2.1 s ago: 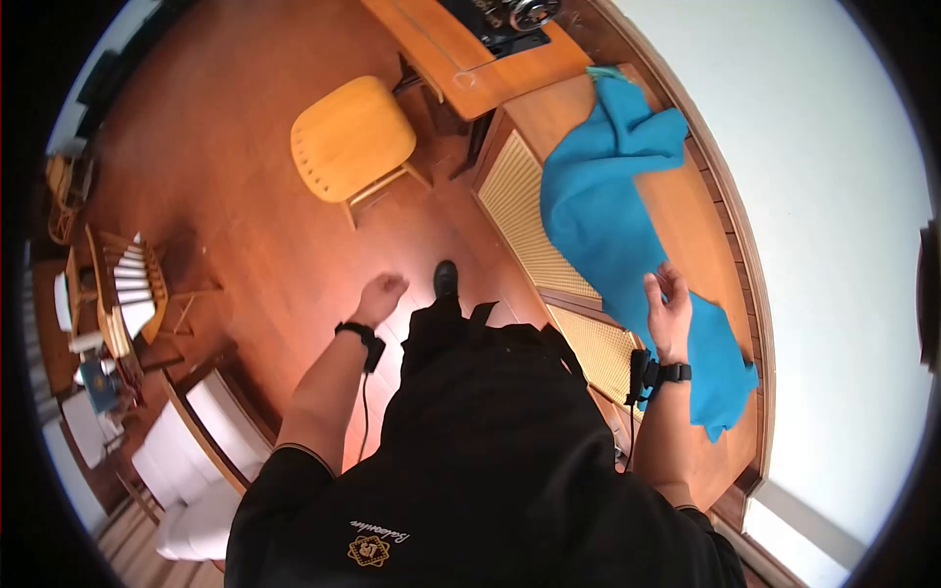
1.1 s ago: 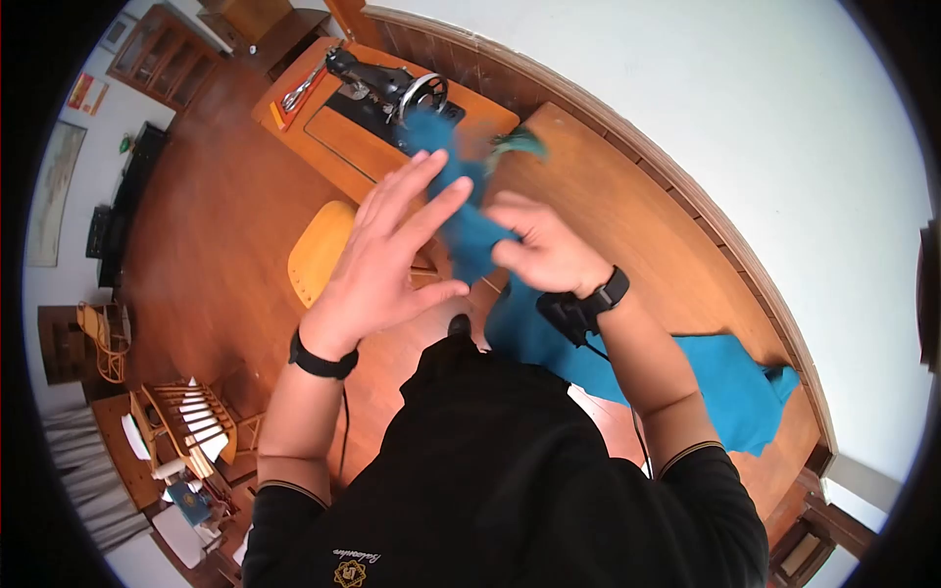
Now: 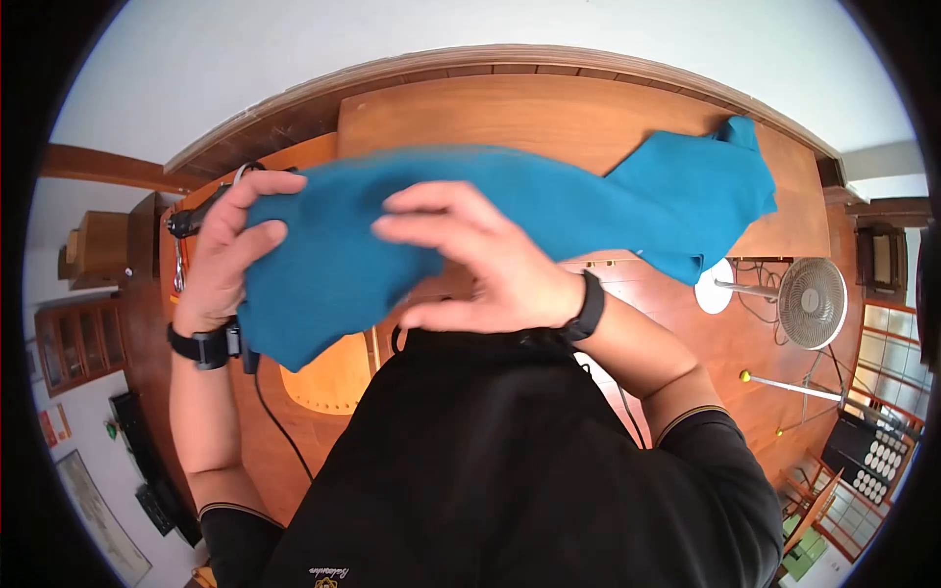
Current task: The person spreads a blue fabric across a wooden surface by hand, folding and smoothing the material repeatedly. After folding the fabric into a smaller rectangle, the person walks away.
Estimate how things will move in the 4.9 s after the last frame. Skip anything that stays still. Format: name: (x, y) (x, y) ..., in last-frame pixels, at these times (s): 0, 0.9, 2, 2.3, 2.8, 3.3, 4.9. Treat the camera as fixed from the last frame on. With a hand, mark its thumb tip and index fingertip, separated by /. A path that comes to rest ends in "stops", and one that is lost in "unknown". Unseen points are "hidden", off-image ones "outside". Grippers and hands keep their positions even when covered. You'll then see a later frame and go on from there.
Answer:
blue fabric: (537, 203) (492, 213) (545, 214) (532, 223) (518, 220) (466, 272) hidden
left hand: (282, 229)/(298, 182) (184, 234)/(187, 207) (139, 314)/(133, 278) (104, 292)/(97, 261) (66, 284)/(62, 270) unknown
right hand: (419, 313)/(387, 231) (739, 232)/(754, 208) (603, 193)/(591, 159) (636, 201)/(640, 189) (741, 236)/(740, 228) (686, 246)/(683, 234) unknown

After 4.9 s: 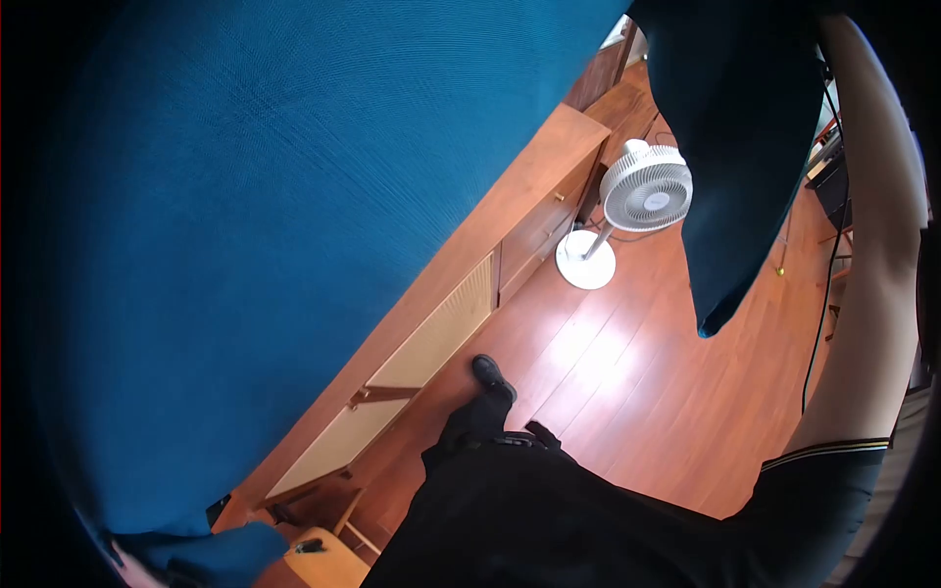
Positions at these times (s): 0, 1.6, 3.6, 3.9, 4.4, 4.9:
blue fabric: hidden (467, 159) (507, 86) (484, 168) (474, 197) (461, 175)

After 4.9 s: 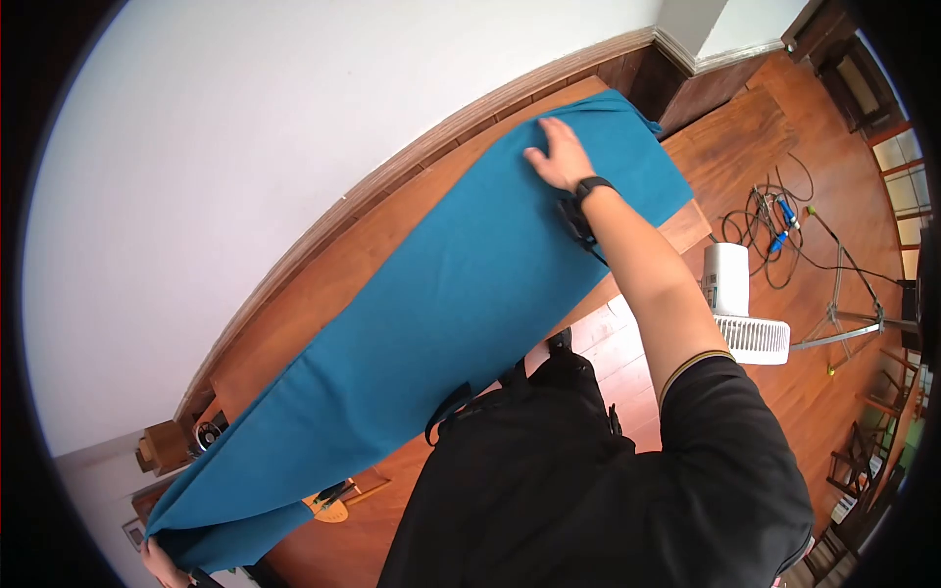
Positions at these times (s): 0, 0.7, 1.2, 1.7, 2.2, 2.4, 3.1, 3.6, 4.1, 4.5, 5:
blue fabric: (441, 301) (474, 244) (450, 298) (467, 275) (355, 387) (319, 437) (255, 528) (268, 495) (259, 459) (262, 445) (259, 447)
right hand: (530, 150)/(544, 118) (621, 80)/(627, 82) (641, 109)/(661, 92) (647, 158)/(661, 167) (590, 158)/(599, 118) (428, 311)/(393, 263) (286, 503)/(249, 478) (253, 479)/(249, 471) (255, 419)/(261, 409) (264, 405)/(263, 395) (310, 475)/(343, 474)

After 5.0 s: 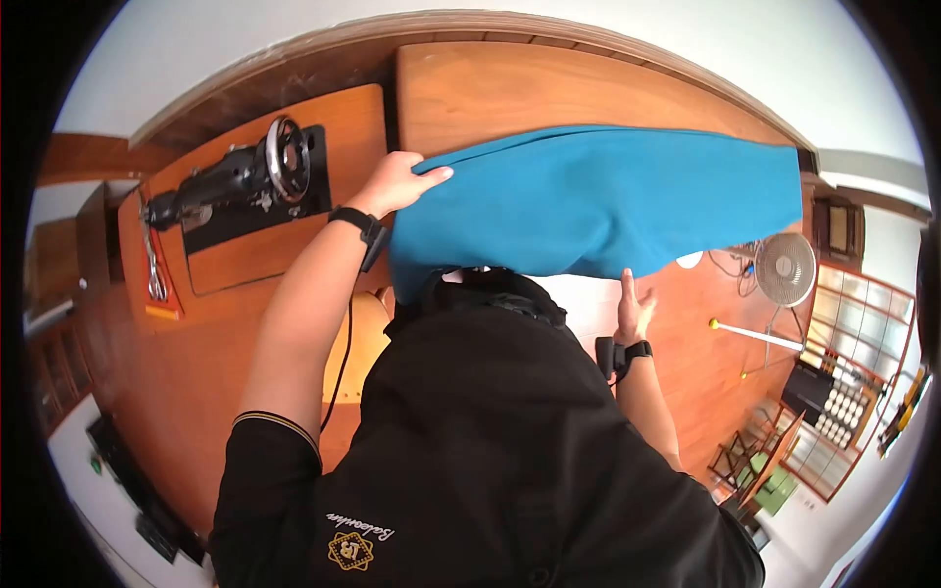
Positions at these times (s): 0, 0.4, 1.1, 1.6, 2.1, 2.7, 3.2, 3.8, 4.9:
blue fabric: (595, 198) (579, 191) (572, 207) (550, 197) (478, 219) (515, 198) (522, 202) (526, 203) (567, 160)
left hand: (450, 175)/(420, 184) (461, 121)/(447, 139) (390, 231)/(380, 223) (401, 192)/(397, 190) (380, 211)/(358, 196) (404, 240)/(390, 225) (396, 217)/(418, 249) (428, 227)/(401, 216) (417, 71)/(414, 66)
right hand: (625, 270)/(648, 278) (609, 250)/(594, 242) (613, 258)/(609, 253) (598, 213)/(635, 180) (382, 205)/(393, 182) (382, 157)/(407, 158) (380, 139)/(400, 125) (393, 110)/(398, 83) (593, 88)/(597, 77)

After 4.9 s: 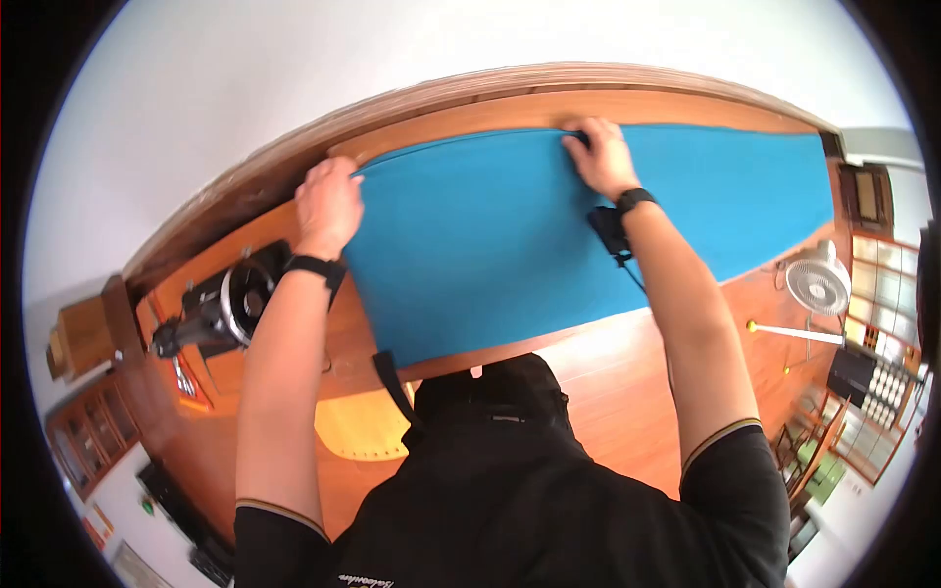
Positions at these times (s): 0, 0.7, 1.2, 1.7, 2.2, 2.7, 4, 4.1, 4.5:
blue fabric: (544, 228) (590, 148) (590, 148) (590, 148) (590, 148) (590, 148) (590, 148) (590, 148) (776, 183)
left hand: (340, 185)/(335, 179) (417, 263)/(377, 211) (440, 245)/(402, 189) (434, 249)/(400, 200) (437, 247)/(399, 200) (495, 268)/(470, 215) (757, 260)/(760, 246) (760, 252)/(762, 240) (761, 235)/(757, 234)
right hand: (553, 140)/(555, 124) (594, 190)/(630, 144) (644, 196)/(679, 174) (645, 197)/(678, 173) (645, 263)/(676, 237) (564, 461)/(567, 460) (802, 274)/(806, 260) (807, 258)/(810, 243) (799, 232)/(798, 224)

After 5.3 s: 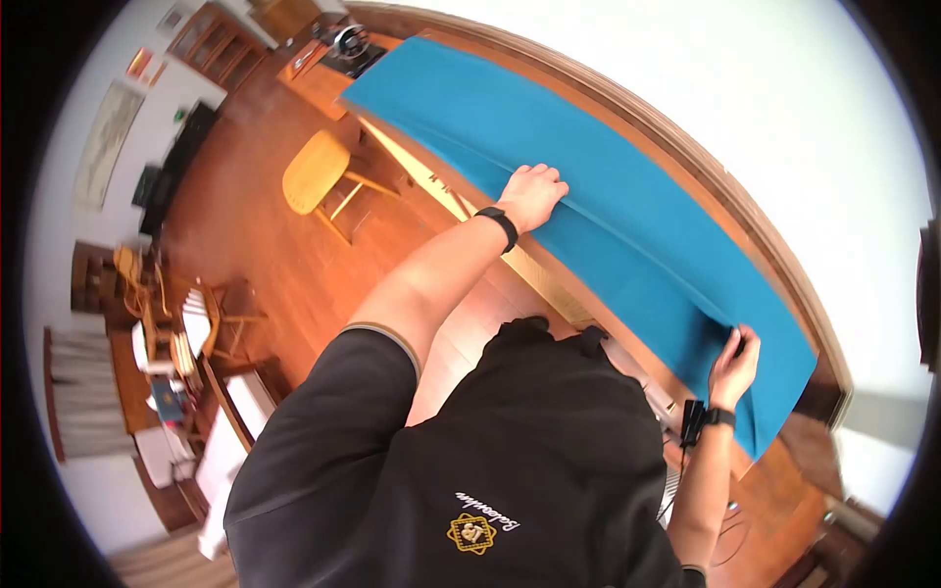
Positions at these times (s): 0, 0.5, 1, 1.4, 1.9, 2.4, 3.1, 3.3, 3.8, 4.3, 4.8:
blue fabric: (610, 206) (609, 183) (615, 158) (593, 167) (579, 184) (623, 253) (625, 258) (626, 262) (568, 179) stops
left hand: (547, 196)/(562, 194) (534, 90)/(538, 87) (561, 75)/(568, 63) (504, 144)/(510, 139) (458, 171)/(468, 164) (474, 178)/(494, 151) (478, 200)/(503, 174) (491, 204)/(514, 172) (516, 233)/(515, 194) (420, 223)/(418, 212) (360, 298)/(361, 301)
right hand: (738, 331)/(742, 329) (752, 316)/(755, 319) (751, 319)/(753, 326) (714, 348)/(717, 351) (689, 386)/(705, 367) (710, 402)/(731, 390) (763, 451)/(757, 457) (760, 456)/(752, 463) (767, 401)/(781, 395) (564, 256)/(568, 240) (380, 127)/(384, 102)

